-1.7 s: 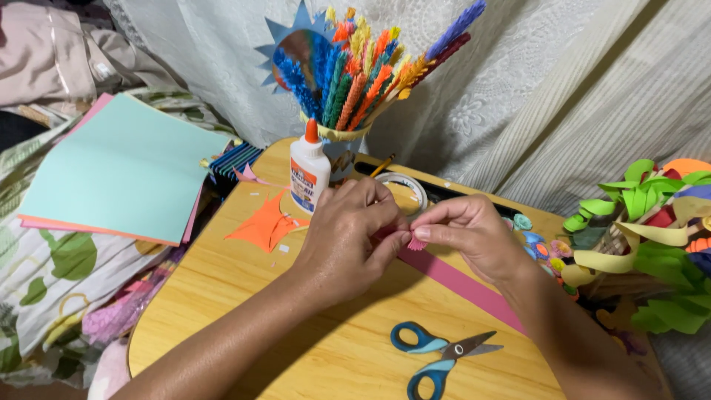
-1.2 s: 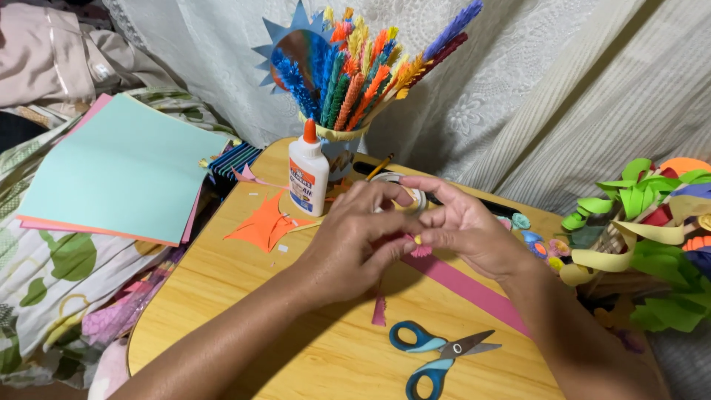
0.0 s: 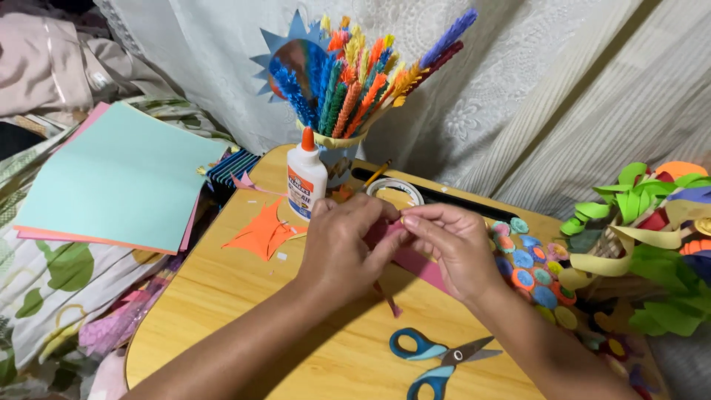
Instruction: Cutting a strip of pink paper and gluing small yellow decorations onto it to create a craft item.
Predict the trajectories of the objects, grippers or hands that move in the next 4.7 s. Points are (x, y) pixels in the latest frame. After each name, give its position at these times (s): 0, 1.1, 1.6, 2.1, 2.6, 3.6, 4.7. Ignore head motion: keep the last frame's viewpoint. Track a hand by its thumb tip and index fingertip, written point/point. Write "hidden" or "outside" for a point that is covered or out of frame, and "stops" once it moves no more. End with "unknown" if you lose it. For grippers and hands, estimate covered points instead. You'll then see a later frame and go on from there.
pink fringed paper flower with yellow center: (398, 228) (410, 238) (413, 239) (417, 251) (388, 208) (400, 226) (409, 234)
left hand: (405, 238)/(396, 221) (404, 238)/(393, 234) (405, 240)/(395, 240) (412, 244)/(434, 227) (386, 205)/(376, 203) (416, 250)/(385, 221) (396, 233)/(389, 234)
right hand: (406, 221)/(403, 210) (416, 232)/(405, 224) (411, 253)/(408, 231) (413, 261)/(408, 221) (403, 243)/(391, 198) (408, 218)/(407, 210) (412, 225)/(409, 216)

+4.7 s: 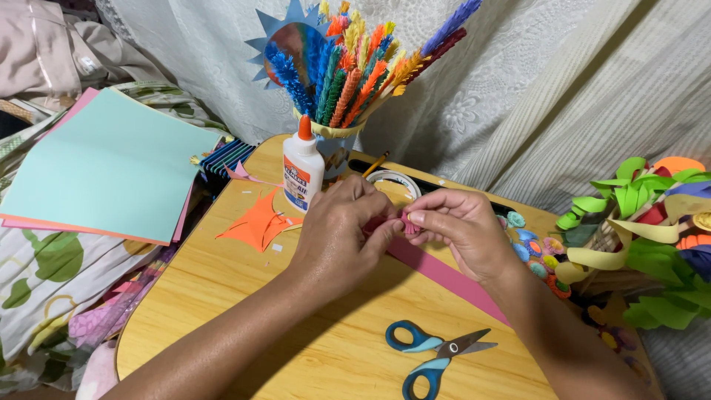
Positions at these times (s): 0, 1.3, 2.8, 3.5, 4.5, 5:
pink fringed paper flower with yellow center: (410, 226) (417, 242) (407, 222) (411, 232) (414, 250) (390, 206)
left hand: (398, 223)/(390, 225) (413, 241)/(415, 233) (396, 224)/(389, 223) (400, 232)/(394, 230) (409, 241)/(416, 235) (384, 209)/(373, 203)
right hand: (412, 216)/(410, 208) (418, 231)/(405, 177) (411, 213)/(407, 205) (411, 224)/(403, 215) (411, 251)/(395, 197) (403, 221)/(388, 196)

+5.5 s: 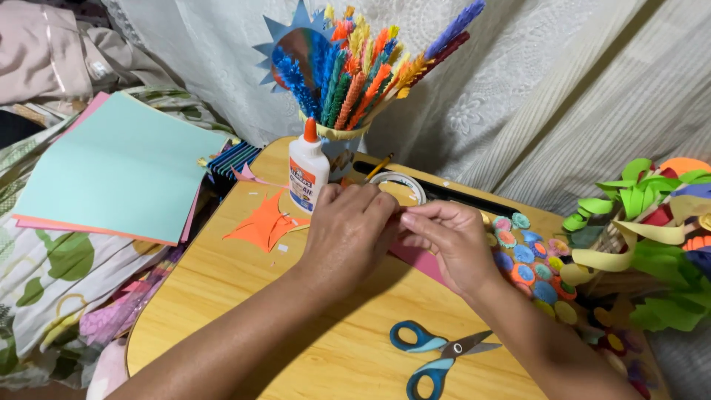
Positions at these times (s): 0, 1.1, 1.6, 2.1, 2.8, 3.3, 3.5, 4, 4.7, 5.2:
pink fringed paper flower with yellow center: (400, 224) (403, 210) (402, 211) (407, 218) (406, 225) (402, 226) (406, 228) (405, 226) (396, 210) (404, 214)
right hand: (408, 221)/(404, 211) (408, 204)/(407, 196) (407, 204)/(407, 197) (408, 205)/(407, 198) (407, 217)/(402, 207) (409, 225)/(399, 211) (411, 222)/(399, 200) (410, 210)/(407, 179) (410, 214)/(396, 199) (410, 207)/(406, 200)

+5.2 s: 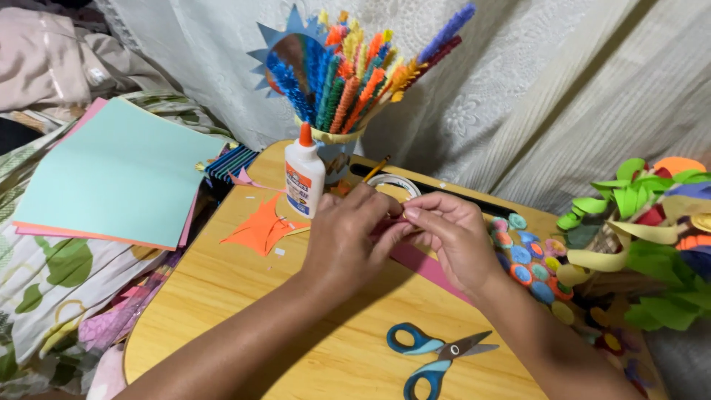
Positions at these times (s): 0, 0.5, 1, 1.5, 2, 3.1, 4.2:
pink fringed paper flower with yellow center: (403, 219) (406, 221) (409, 234) (411, 243) (397, 217) (402, 221) (412, 256)
left hand: (411, 230)/(398, 216) (400, 230)/(393, 224) (400, 232)/(395, 231) (406, 239)/(399, 232) (396, 219)/(394, 211) (402, 234)/(394, 219) (413, 252)/(412, 248)
right hand: (409, 211)/(405, 205) (409, 211)/(405, 204) (410, 223)/(406, 215) (411, 234)/(404, 223) (423, 204)/(406, 174) (405, 215)/(402, 205) (410, 253)/(394, 200)

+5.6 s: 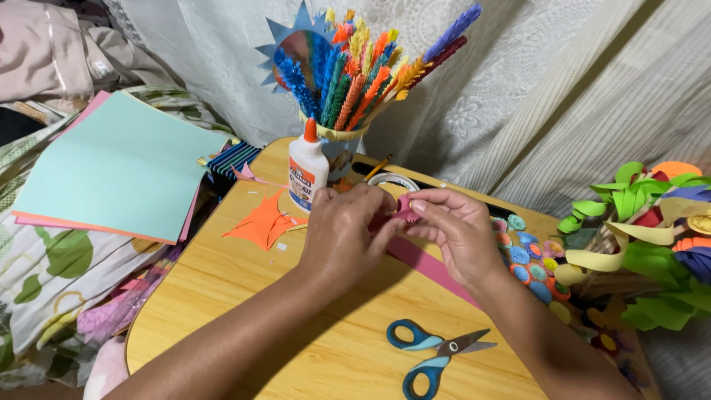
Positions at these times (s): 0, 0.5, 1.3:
pink fringed paper flower with yellow center: (407, 208) (408, 219) (419, 249)
left hand: (403, 225)/(390, 212) (397, 223)/(391, 221) (420, 244)/(418, 237)
right hand: (413, 204)/(410, 194) (411, 209)/(407, 200) (417, 245)/(401, 201)

